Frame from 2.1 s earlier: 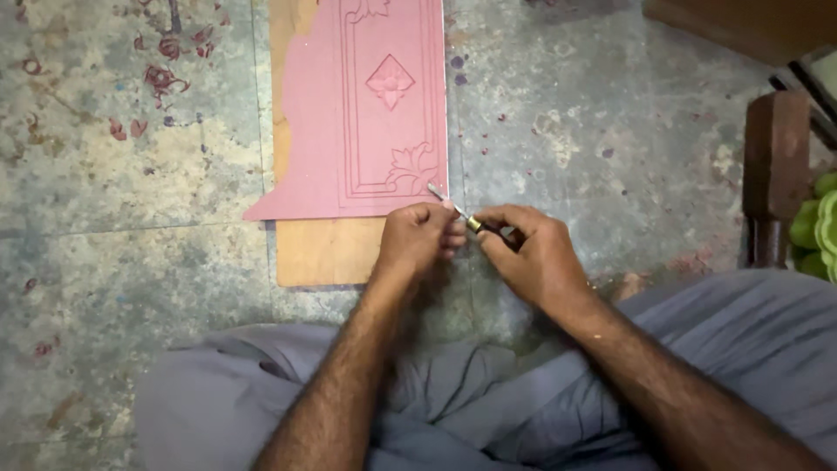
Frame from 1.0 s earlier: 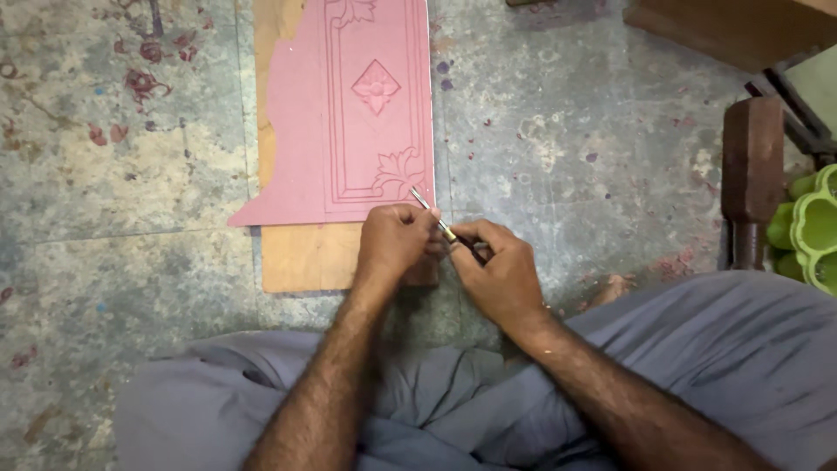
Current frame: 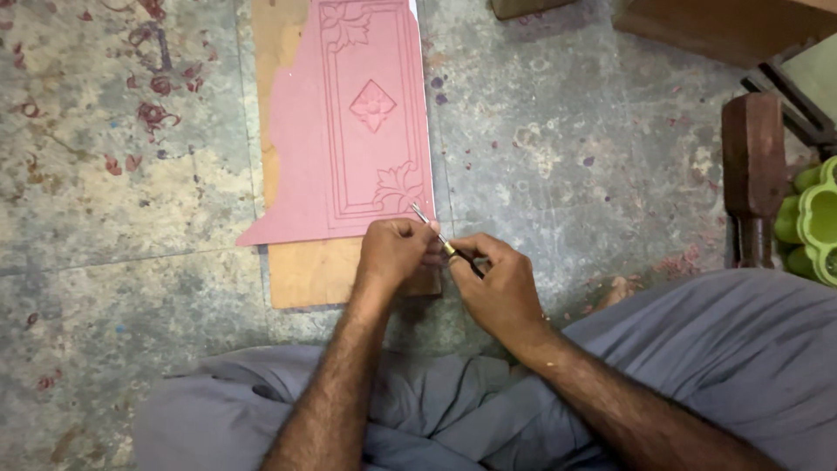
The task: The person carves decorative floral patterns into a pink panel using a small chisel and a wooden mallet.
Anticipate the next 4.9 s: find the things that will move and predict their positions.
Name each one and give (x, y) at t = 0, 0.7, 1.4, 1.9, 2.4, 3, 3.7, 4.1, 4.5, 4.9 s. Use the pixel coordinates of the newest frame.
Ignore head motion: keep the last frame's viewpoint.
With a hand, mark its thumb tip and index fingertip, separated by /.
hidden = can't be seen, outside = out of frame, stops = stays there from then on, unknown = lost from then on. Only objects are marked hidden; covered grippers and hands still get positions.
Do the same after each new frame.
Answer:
small chisel with dark handle and brass ferrule: (447, 247) (442, 241) (443, 241) (438, 239) (440, 237) (492, 203) (465, 249) (460, 248) (459, 250) (455, 241)
left hand: (435, 224)/(435, 243) (430, 217)/(431, 237) (431, 220)/(434, 238) (428, 214)/(432, 232) (426, 215)/(430, 232) (421, 237)/(402, 198) (444, 226)/(449, 246) (442, 225)/(449, 244) (442, 226)/(449, 245) (438, 221)/(444, 240)
right hand: (455, 256)/(453, 243) (452, 249)/(450, 237) (453, 251)/(450, 238) (446, 253)/(447, 239) (447, 250)/(448, 239) (502, 216)/(501, 191) (470, 257)/(461, 230) (461, 256)/(454, 230) (462, 257)/(454, 234) (464, 248)/(452, 227)

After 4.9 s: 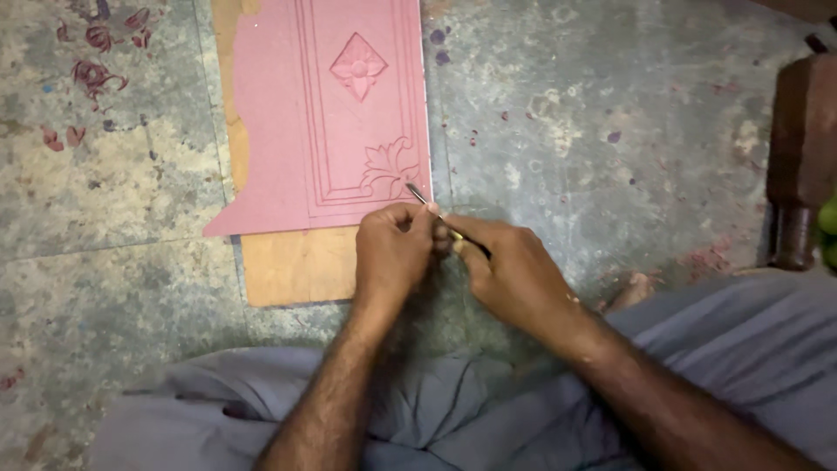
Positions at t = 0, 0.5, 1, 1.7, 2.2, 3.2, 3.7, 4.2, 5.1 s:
small chisel with dark handle and brass ferrule: (454, 233) (464, 249) (457, 246) (456, 247) (454, 240) (443, 229) (449, 229) (466, 206) (460, 211)
left hand: (434, 207)/(442, 228) (445, 219)/(446, 239) (441, 213)/(445, 238) (439, 212)/(445, 236) (438, 208)/(444, 232) (429, 206)/(437, 226) (435, 208)/(442, 226) (417, 229)/(403, 205) (418, 238)/(395, 192)
right hand: (464, 246)/(451, 218) (470, 268)/(461, 235) (466, 265)/(454, 235) (464, 269)/(453, 235) (463, 264)/(454, 232) (466, 253)/(448, 234) (471, 254)/(452, 234) (477, 229)/(460, 196) (464, 229)/(456, 198)

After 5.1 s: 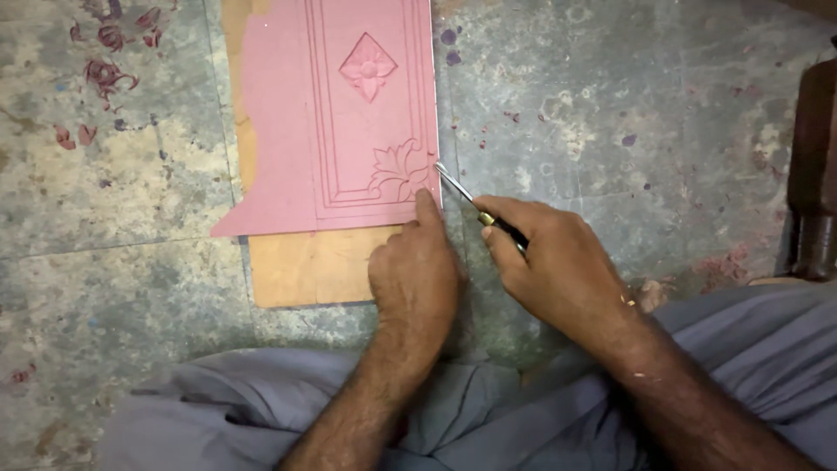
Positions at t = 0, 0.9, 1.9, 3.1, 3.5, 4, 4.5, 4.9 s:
small chisel with dark handle and brass ferrule: (485, 216) (467, 256) (464, 232) (456, 242) (455, 237) (460, 224) (477, 232) (515, 187)
left hand: (438, 239)/(416, 192) (453, 218)/(457, 244) (447, 212)/(454, 235) (444, 216)/(451, 241) (444, 215)/(451, 236) (444, 208)/(455, 228) (436, 210)/(452, 224) (441, 228)/(422, 203)
right hand: (490, 235)/(481, 202) (469, 276)/(462, 240) (483, 258)/(461, 227) (474, 276)/(463, 252) (481, 272)/(460, 241) (492, 253)/(462, 226) (489, 253)/(457, 218) (519, 204)/(497, 167)

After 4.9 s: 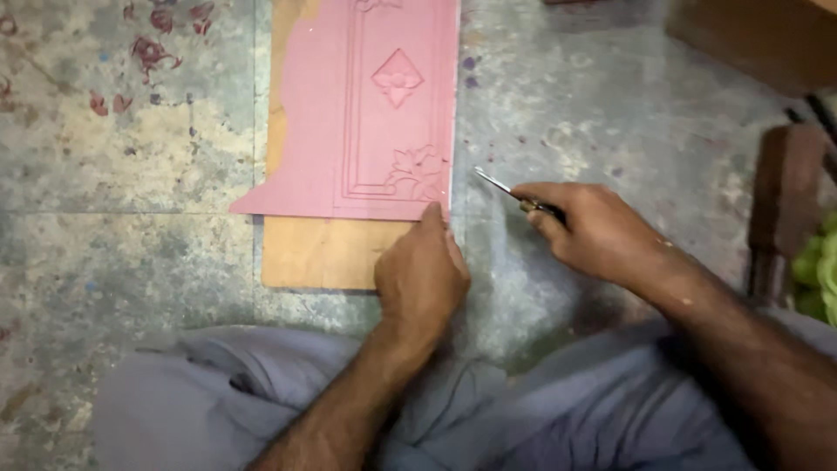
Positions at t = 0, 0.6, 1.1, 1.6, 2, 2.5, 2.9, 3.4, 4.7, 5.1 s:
small chisel with dark handle and brass ferrule: (526, 203) (497, 203) (489, 225) (479, 243) (476, 233) (474, 227) (473, 227) (471, 226) (476, 237) (468, 229)
left hand: (453, 236)/(437, 213) (440, 252)/(425, 198) (462, 221)/(458, 234) (465, 218)/(470, 237) (463, 214)/(473, 235) (455, 213)/(465, 232) (456, 212)/(464, 229) (454, 214)/(465, 229) (460, 220)/(470, 238) (450, 217)/(462, 233)
right hand: (528, 217)/(511, 185) (498, 214)/(490, 189) (494, 241)/(481, 211) (484, 258)/(473, 227) (494, 247)/(467, 215) (497, 240)/(469, 219) (492, 244)/(470, 228) stops

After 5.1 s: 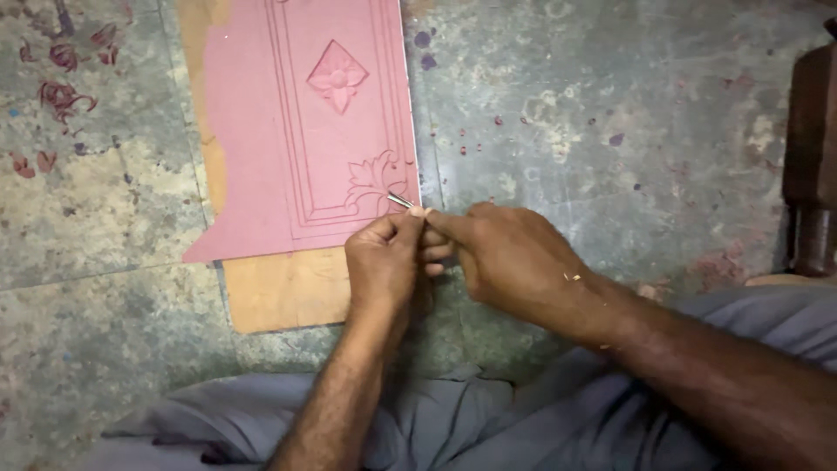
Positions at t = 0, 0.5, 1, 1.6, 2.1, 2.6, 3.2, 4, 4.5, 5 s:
small chisel with dark handle and brass ferrule: (439, 224) (433, 224) (434, 228) (474, 203) (463, 223) (452, 233) (447, 229) (433, 223) (422, 222) (423, 224)
left hand: (420, 211)/(437, 227) (416, 213)/(431, 226) (418, 214)/(429, 229) (405, 237)/(388, 205) (416, 249)/(395, 213) (427, 216)/(447, 232) (426, 215)/(445, 231) (416, 212)/(431, 228) (408, 209)/(422, 229) (408, 212)/(422, 229)
right hand: (470, 248)/(440, 225) (468, 251)/(435, 219) (470, 256)/(441, 227) (476, 219)/(455, 183) (467, 237)/(443, 204) (470, 251)/(442, 224) (471, 247)/(443, 223) (465, 245)/(435, 218) (458, 251)/(439, 240) (455, 256)/(438, 241)

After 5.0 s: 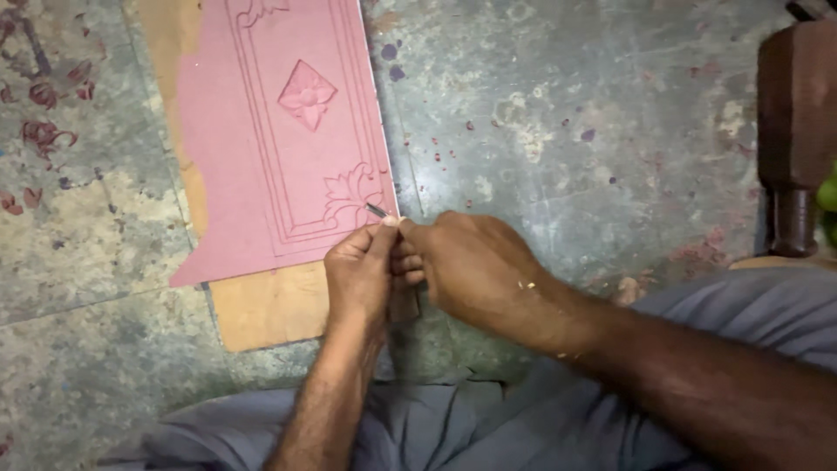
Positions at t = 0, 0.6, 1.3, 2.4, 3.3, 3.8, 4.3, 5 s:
small chisel with dark handle and brass ferrule: (407, 232) (444, 190) (438, 218) (426, 238) (416, 233) (410, 230) (442, 180) (448, 187)
left hand: (392, 221)/(408, 237) (396, 256)/(371, 223) (402, 276)/(368, 219) (407, 223)/(423, 238) (401, 223)/(416, 235) (398, 221)/(412, 232) (364, 197)/(347, 191) (399, 256)/(377, 216)
right hand: (437, 263)/(421, 248) (446, 209)/(432, 182) (434, 231)/(419, 203) (437, 255)/(408, 219) (434, 252)/(409, 229) (431, 250)/(405, 226) (440, 196)/(430, 163) (440, 201)/(428, 173)

